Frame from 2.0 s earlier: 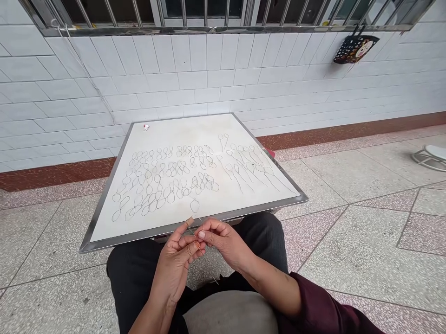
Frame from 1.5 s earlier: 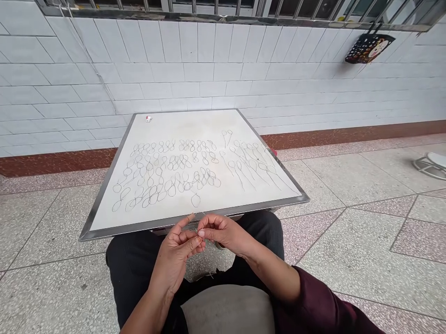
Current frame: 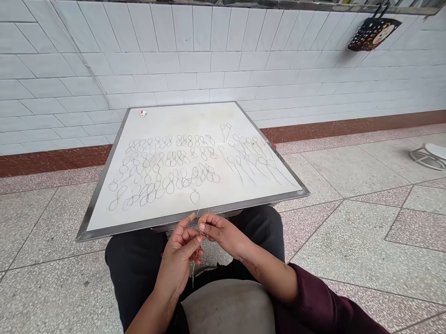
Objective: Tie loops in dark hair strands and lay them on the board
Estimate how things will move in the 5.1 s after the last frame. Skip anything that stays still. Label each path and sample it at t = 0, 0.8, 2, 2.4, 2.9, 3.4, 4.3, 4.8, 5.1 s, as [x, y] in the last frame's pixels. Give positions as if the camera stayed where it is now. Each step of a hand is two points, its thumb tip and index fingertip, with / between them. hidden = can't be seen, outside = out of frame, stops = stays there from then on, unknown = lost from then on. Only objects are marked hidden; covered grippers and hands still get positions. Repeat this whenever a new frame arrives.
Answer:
dark hair strand with loop: [199, 232] [206, 230] [198, 222] [197, 223] [196, 222] [193, 224] stops
left hand: [204, 233]/[195, 215] [208, 246]/[203, 226] [198, 235]/[188, 218] [196, 232]/[186, 218] [194, 230]/[184, 218] [194, 231]/[185, 221] [194, 234]/[185, 222] stops
right hand: [199, 224]/[203, 229] [203, 218]/[206, 225] [200, 227]/[192, 229] [202, 222]/[198, 224] [197, 224]/[198, 226] [196, 228]/[193, 221] [201, 225]/[193, 215] [198, 221]/[194, 224] [198, 221]/[194, 223]

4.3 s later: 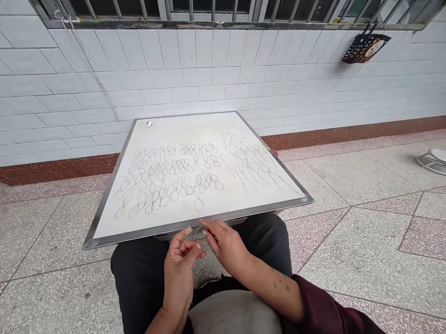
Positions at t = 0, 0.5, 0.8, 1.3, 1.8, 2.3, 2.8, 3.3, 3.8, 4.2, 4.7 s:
dark hair strand with loop: [198, 234] [198, 235] [198, 234] [197, 234] [190, 240] [199, 229] [204, 233] [208, 232] [213, 236] [213, 237] [195, 219]
left hand: [200, 241]/[190, 229] [203, 242]/[193, 229] [202, 241]/[193, 229] [201, 241]/[192, 229] [190, 236]/[179, 228] [199, 235]/[187, 227] [204, 239]/[193, 227] [208, 243]/[199, 227] [206, 242]/[193, 224] [208, 242]/[196, 225] [192, 221]/[182, 214]
right hand: [206, 233]/[198, 222] [204, 228]/[199, 231] [203, 228]/[199, 231] [202, 229]/[195, 226] [193, 253]/[196, 249] [198, 233]/[200, 236] [200, 233]/[202, 238] [200, 234]/[204, 240] [203, 232]/[205, 237] [202, 233]/[204, 239] [194, 252]/[197, 254]

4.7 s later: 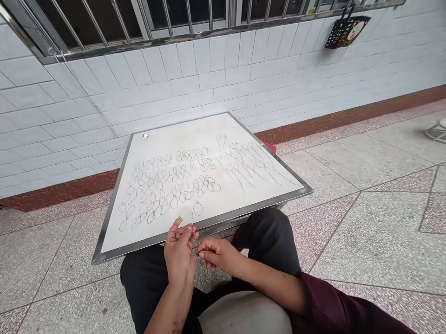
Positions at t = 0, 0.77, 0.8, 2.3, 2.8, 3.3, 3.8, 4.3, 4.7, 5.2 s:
dark hair strand with loop: [190, 223] [218, 197] [219, 197] [232, 179] stops
dark hair strand with loop: [198, 209] [198, 209] [198, 209] [198, 209] [198, 209] [198, 209] [199, 209] [209, 203] [200, 211] [194, 224]
left hand: [191, 225]/[181, 220] [215, 194]/[209, 190] [215, 195]/[209, 191] [213, 219]/[211, 217] unknown
right hand: [196, 256]/[199, 258] [225, 214]/[225, 215] [225, 213]/[225, 214] [238, 196]/[240, 195] [240, 196]/[239, 194] [223, 219]/[220, 221] [202, 217]/[200, 220] [214, 210]/[211, 210] [210, 229]/[204, 230] [210, 243]/[200, 241]

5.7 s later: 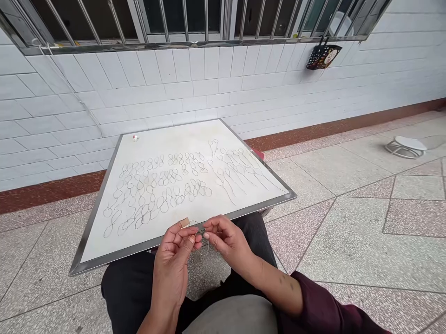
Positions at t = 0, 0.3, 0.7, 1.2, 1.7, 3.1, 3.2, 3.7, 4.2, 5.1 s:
dark hair strand with loop: [199, 234] [202, 234] [202, 234] [201, 237] [202, 236] [205, 234] [206, 235] [206, 236] [208, 234] [208, 232]
left hand: [194, 233]/[187, 221] [199, 235]/[193, 223] [201, 234]/[193, 223] [197, 232]/[191, 221] [200, 234]/[194, 221] [202, 236]/[195, 220] [203, 237]/[198, 218] [203, 240]/[201, 218] [200, 240]/[204, 218] [190, 243]/[190, 214]
right hand: [204, 235]/[204, 229] [205, 236]/[204, 233] [203, 237]/[205, 236] [203, 242]/[204, 236] [204, 238]/[205, 237] [210, 230]/[208, 231] [209, 236]/[208, 229] [208, 236]/[206, 236] [213, 229]/[210, 233] [230, 215]/[226, 213]

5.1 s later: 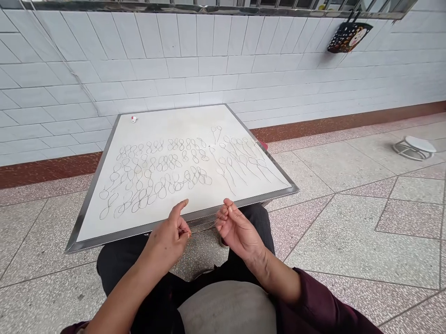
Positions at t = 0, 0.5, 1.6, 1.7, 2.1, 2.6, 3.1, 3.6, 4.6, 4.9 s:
dark hair strand with loop: [206, 222] [196, 230] [194, 215] [192, 215] [189, 214] [187, 218] [183, 223] [180, 225] [168, 242] [176, 249]
left hand: [186, 231]/[187, 201] [188, 232]/[194, 193] [199, 220]/[203, 211] [197, 220]/[201, 212] [195, 219]/[191, 210] [189, 218]/[176, 200] [181, 219]/[164, 202] [175, 219]/[161, 202] [164, 238]/[147, 208] [171, 243]/[155, 212]
right hand: [230, 205]/[225, 204] [197, 231]/[197, 236] [203, 224]/[200, 228] [202, 226]/[198, 227] [200, 226]/[198, 228] [198, 224]/[198, 229] [195, 232]/[192, 237] [195, 236]/[194, 244] [192, 242]/[184, 264] [183, 251]/[177, 276]

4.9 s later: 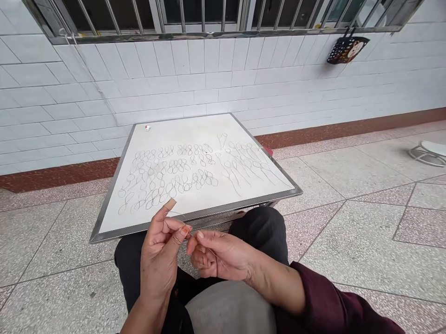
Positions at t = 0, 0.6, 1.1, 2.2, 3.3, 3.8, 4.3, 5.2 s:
dark hair strand with loop: [189, 230] [194, 213] [188, 214] [191, 200] [186, 203] [198, 204] [203, 204] [161, 196]
left hand: [185, 225]/[171, 200] [193, 210]/[181, 191] [190, 205]/[175, 188] [190, 189]/[174, 175] [184, 195]/[170, 179] [197, 201]/[186, 182] [202, 202]/[193, 186] unknown
right hand: [195, 231]/[190, 253] [202, 225]/[199, 234] [193, 233]/[198, 238] [213, 231]/[213, 233] [214, 231]/[215, 240] [208, 227]/[210, 232] [206, 214]/[206, 224] [215, 225]/[216, 233]

